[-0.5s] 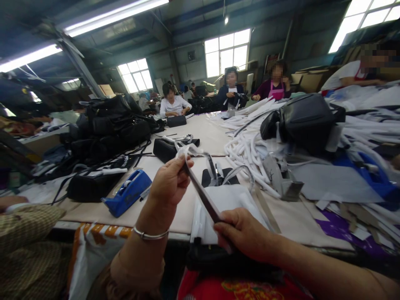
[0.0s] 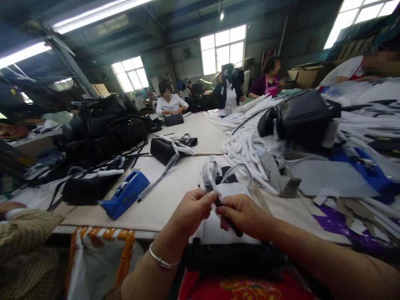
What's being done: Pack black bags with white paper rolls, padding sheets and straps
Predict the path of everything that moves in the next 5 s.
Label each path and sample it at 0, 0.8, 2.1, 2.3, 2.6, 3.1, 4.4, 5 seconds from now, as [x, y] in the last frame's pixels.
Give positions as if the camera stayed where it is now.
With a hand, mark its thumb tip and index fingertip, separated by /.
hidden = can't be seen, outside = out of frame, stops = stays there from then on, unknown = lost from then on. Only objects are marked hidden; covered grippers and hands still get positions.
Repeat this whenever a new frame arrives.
left hand: [212, 187]/[214, 194] [217, 200]/[217, 204] [211, 200]/[208, 208] [218, 205]/[213, 213] [213, 209]/[217, 218] [211, 200]/[209, 210] [225, 215]/[230, 218] [221, 203]/[218, 211]
right hand: [217, 210]/[222, 226] [221, 204]/[219, 211] [220, 211]/[220, 219] [219, 213]/[226, 220] [212, 206]/[220, 216] [216, 212]/[217, 221] [225, 200]/[233, 208] [221, 209]/[227, 216]

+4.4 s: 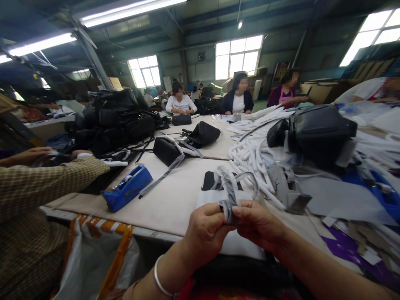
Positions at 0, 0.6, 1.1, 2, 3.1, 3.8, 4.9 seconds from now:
black strap in translucent sleeve: [227, 198] [224, 196] [218, 195] [217, 189] [216, 191] [217, 197] [222, 201]
left hand: [233, 224]/[238, 228] [230, 211]/[225, 219] [225, 200]/[218, 210] [223, 191]/[219, 200] [220, 192]/[212, 203] [212, 207]/[210, 207] [222, 247]/[220, 242]
right hand: [235, 208]/[242, 217] [230, 217]/[234, 224] [220, 213]/[224, 222] [217, 201]/[218, 206] [217, 200]/[217, 206] unknown

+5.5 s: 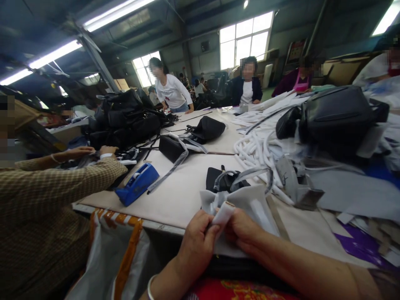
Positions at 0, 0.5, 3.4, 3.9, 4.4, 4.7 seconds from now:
black bag with white padding sheet: [241, 229] [243, 232] [234, 234] [234, 233] [235, 232] [238, 234]
brown cardboard strip: [276, 217] [276, 217] [293, 225] [307, 223] [290, 223] [275, 233]
right hand: [218, 213]/[223, 219] [219, 223]/[219, 223] [282, 203]/[284, 208] [288, 193]/[288, 192] [280, 200]/[273, 180] [247, 209]/[245, 208]

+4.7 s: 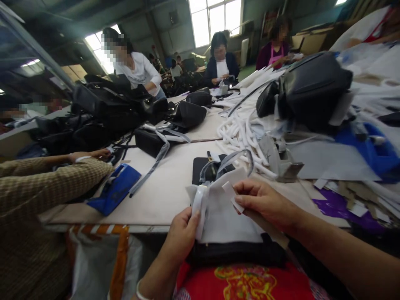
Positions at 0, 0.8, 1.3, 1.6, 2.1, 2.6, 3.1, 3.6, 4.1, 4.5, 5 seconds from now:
black strap in translucent sleeve: [201, 204] [199, 205] [196, 209] [196, 209] [199, 208] [198, 211] [199, 212] [199, 211] [200, 213] [194, 221] [194, 219]
black bag with white padding sheet: [228, 218] [225, 217] [216, 221] [214, 218] [217, 218] [219, 217] [219, 216] [219, 215] [221, 220] [219, 225] [221, 227]
brown cardboard strip: [262, 223] hidden hidden hidden [217, 245] [216, 242] hidden hidden hidden hidden hidden
left hand: [201, 212]/[203, 218] [197, 212]/[199, 206] [196, 217]/[200, 206] [195, 219]/[198, 203] [197, 221]/[201, 204] [200, 224]/[195, 212] [198, 223]/[199, 221] [199, 222]/[202, 225] [202, 224]/[204, 226] [201, 225]/[203, 226] [202, 219]/[205, 226]
right hand: [233, 200]/[231, 198] [216, 222]/[212, 227] [212, 223]/[210, 226] [203, 226]/[201, 226] [197, 218]/[200, 218] [198, 216]/[199, 218] [206, 220]/[210, 226] [212, 223]/[208, 221] [211, 229]/[210, 232] [201, 215]/[195, 224] [199, 213]/[190, 210]

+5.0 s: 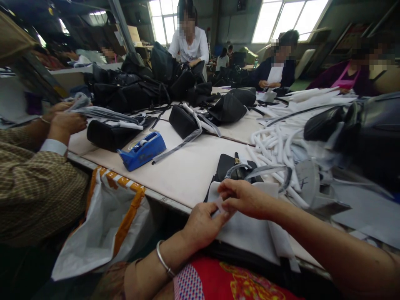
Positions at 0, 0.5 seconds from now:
right hand: [228, 205]/[219, 198] [225, 204]/[226, 211]

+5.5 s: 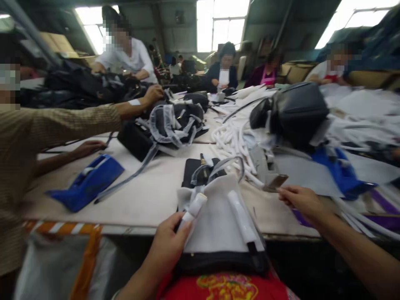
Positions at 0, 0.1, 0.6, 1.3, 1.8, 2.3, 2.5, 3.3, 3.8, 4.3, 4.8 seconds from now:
black strap in translucent sleeve: [191, 210] [191, 211] [186, 218] [187, 215] [189, 216] [188, 216] [185, 216] [191, 212] [197, 216] [197, 215] [193, 212]
black bag with white padding sheet: [219, 225] [217, 225] [210, 225] [208, 225] [212, 224] [211, 221] [209, 221] [219, 226] [220, 225] [219, 223] [216, 216]
left hand: [192, 221]/[193, 220] [191, 221]/[194, 221] [188, 227]/[190, 225] [187, 230]/[188, 216] [187, 229]/[186, 216] [187, 226]/[192, 220] [185, 224]/[193, 221] [189, 225]/[188, 218] [194, 216]/[194, 213] [194, 200]/[193, 208] [183, 183]/[186, 186]
right hand: [273, 187]/[278, 195] [263, 192]/[265, 200] [190, 226]/[197, 238] [188, 218]/[198, 232] [193, 227]/[197, 234] [194, 224]/[199, 233] [195, 222]/[198, 230] [237, 208]/[231, 203] [239, 202]/[234, 197] [239, 198]/[233, 196] [229, 175]/[226, 171]

